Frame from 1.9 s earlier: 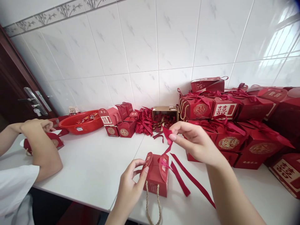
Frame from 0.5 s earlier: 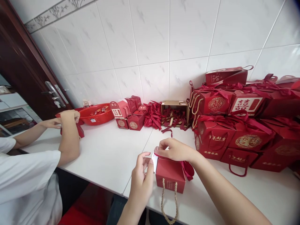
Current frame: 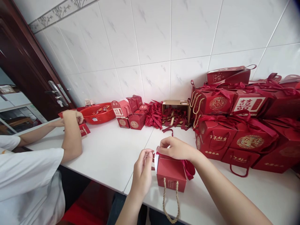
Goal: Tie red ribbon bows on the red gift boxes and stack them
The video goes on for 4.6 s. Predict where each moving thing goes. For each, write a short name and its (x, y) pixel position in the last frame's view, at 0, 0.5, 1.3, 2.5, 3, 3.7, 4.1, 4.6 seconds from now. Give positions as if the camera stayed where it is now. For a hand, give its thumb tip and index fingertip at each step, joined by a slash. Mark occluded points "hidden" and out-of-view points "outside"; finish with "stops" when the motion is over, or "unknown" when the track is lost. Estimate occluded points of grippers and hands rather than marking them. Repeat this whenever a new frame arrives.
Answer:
red gift box with rope handles and white label: (171, 171) (170, 170) (171, 176) (169, 189) stops
red satin ribbon: (187, 166) (164, 154) (173, 160) (173, 157) (174, 157) (179, 156) (177, 161) (181, 164)
left hand: (152, 153)/(155, 155) (146, 157)/(145, 163) (167, 157)/(160, 157) (138, 150)/(144, 152) (128, 134)/(130, 134) (150, 103)/(152, 100) (151, 108)/(154, 106) (159, 110)/(156, 110)
right hand: (159, 150)/(164, 154) (162, 142)/(164, 143) (178, 163)/(186, 171) (203, 160)/(200, 160) (217, 148)/(210, 144) (193, 116)/(188, 120) (204, 112)/(205, 122) (200, 107)/(193, 111)

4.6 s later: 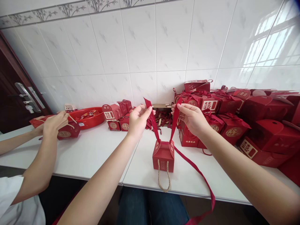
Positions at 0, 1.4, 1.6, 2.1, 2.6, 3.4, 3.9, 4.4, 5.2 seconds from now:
red gift box with rope handles and white label: (164, 157) (164, 157) (164, 157) (164, 157) (162, 159) (162, 161) (162, 166) (160, 165) (161, 161)
red satin ribbon: (169, 141) (157, 126) (161, 134) (161, 149) (161, 149) (161, 152) stops
left hand: (153, 107)/(151, 108) (155, 124)/(155, 117) (141, 133)/(140, 128) (138, 150)/(139, 148) (162, 156)/(160, 147) (148, 162)/(148, 163) (157, 154)/(163, 153) (159, 154)/(164, 158) (152, 152)/(150, 154)
right hand: (177, 105)/(174, 108) (165, 129)/(160, 129) (184, 127)/(181, 126) (184, 147)/(181, 144) (164, 151)/(162, 145) (176, 151)/(178, 157) (162, 154)/(162, 157) (163, 156)/(168, 157) (170, 154)/(170, 154)

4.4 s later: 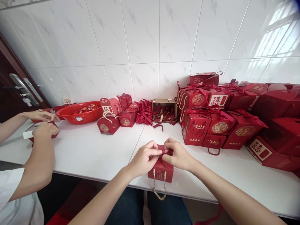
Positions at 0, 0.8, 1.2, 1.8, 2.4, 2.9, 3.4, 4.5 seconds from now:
red gift box with rope handles and white label: (161, 166) (163, 162) (163, 162) (163, 162) (189, 128) (208, 105) (205, 106) (205, 106)
red satin ribbon: (163, 151) (161, 151) (161, 149) (160, 152) (189, 118) (210, 92) (204, 93) (204, 93)
red gift box with rope handles and gold emblem: (109, 124) (109, 124) (109, 124) (109, 124) (109, 124) (109, 124) (109, 124) (151, 152)
red satin ribbon: (219, 211) (219, 211) (219, 211) (219, 211) (219, 211) (219, 211) (219, 211) (201, 167)
left hand: (161, 154)/(166, 158) (152, 151)/(151, 153) (154, 145)/(149, 153) (150, 152)/(146, 155) (139, 149)/(137, 145) (140, 152)/(140, 147) (123, 136)/(113, 133) (140, 166)/(149, 167)
right hand: (165, 156)/(170, 157) (173, 153)/(173, 154) (175, 149)/(177, 151) (174, 157)/(171, 151) unknown

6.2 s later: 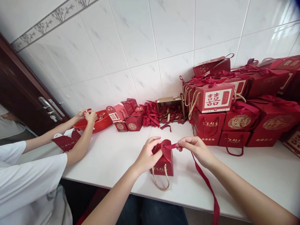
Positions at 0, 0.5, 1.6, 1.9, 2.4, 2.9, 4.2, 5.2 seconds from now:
red gift box with rope handles and gold emblem: (162, 159) (162, 161) (160, 164) (161, 164) (167, 167) stops
red satin ribbon: (202, 174) (194, 174) (181, 166) (181, 166) (167, 148) (177, 148) (178, 151) (171, 150)
left hand: (164, 148)/(166, 145) (159, 138)/(162, 140) (148, 149)/(147, 147) (146, 148)/(147, 149) (136, 157)/(131, 159) (156, 152)/(152, 159) (147, 168)/(151, 174) (134, 158)/(134, 160)
right hand: (178, 141)/(177, 149) (167, 140)/(164, 136) (157, 149)/(160, 156) (154, 149)/(159, 156) (173, 148)/(176, 149) (179, 149)/(183, 154) (186, 162)/(187, 175) (204, 151)/(203, 154)

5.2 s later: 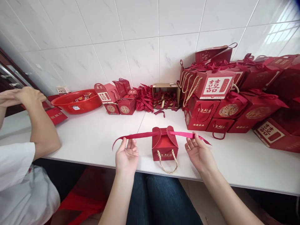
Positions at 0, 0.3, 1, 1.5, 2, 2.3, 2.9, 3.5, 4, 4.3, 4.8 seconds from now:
red gift box with rope handles and gold emblem: (165, 144) (165, 144) (165, 144) (165, 144) (165, 144) (165, 144) (165, 144) (167, 146) (168, 146) (172, 150) (171, 160)
red satin ribbon: (164, 133) (163, 131) (165, 129) (163, 130) (163, 99) (160, 110) (164, 134) (167, 137) (166, 137) (168, 139) (169, 139)
left hand: (128, 139)/(128, 140) (118, 126)/(116, 130) (149, 76)/(151, 86) (150, 81)/(152, 90) (162, 103)/(159, 100) (158, 103)/(157, 101) (120, 132)/(127, 127) (161, 136)/(154, 136) (147, 138)/(147, 139) (160, 137)/(165, 138) (160, 145)/(172, 139)
right hand: (196, 134)/(194, 136) (207, 122)/(204, 123) (182, 79)/(173, 86) (182, 72)/(175, 81) (169, 100)/(166, 105) (174, 110)/(162, 112) (209, 132)/(212, 136) (175, 134)/(180, 138) (186, 139)/(191, 147) (178, 131)/(179, 137) (170, 143)/(174, 144)

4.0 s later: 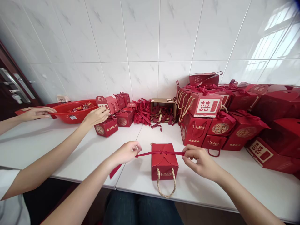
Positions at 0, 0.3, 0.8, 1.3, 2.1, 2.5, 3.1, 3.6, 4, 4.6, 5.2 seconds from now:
red gift box with rope handles and gold emblem: (164, 162) (169, 167) (167, 178) (166, 179) (166, 170) (166, 170) (206, 130) (233, 103) (233, 104) (234, 107) (234, 107)
red satin ribbon: (163, 153) (164, 154) (166, 154) (165, 162) (164, 160) (166, 160) (208, 119) (237, 91) (236, 91) stops
left hand: (144, 152)/(144, 154) (157, 152)/(162, 153) (157, 161)/(168, 155) (162, 167)/(164, 166) (148, 157)/(146, 158) (158, 172)/(154, 162) (157, 167)/(153, 153) (154, 165)/(151, 153) (155, 166)/(153, 155) (151, 136)/(147, 135) (148, 122)/(148, 122)
right hand: (182, 155)/(187, 164) (174, 146)/(176, 153) (166, 159)/(170, 160) (172, 166)/(170, 163) (183, 162)/(185, 160) (182, 174)/(176, 150) unknown

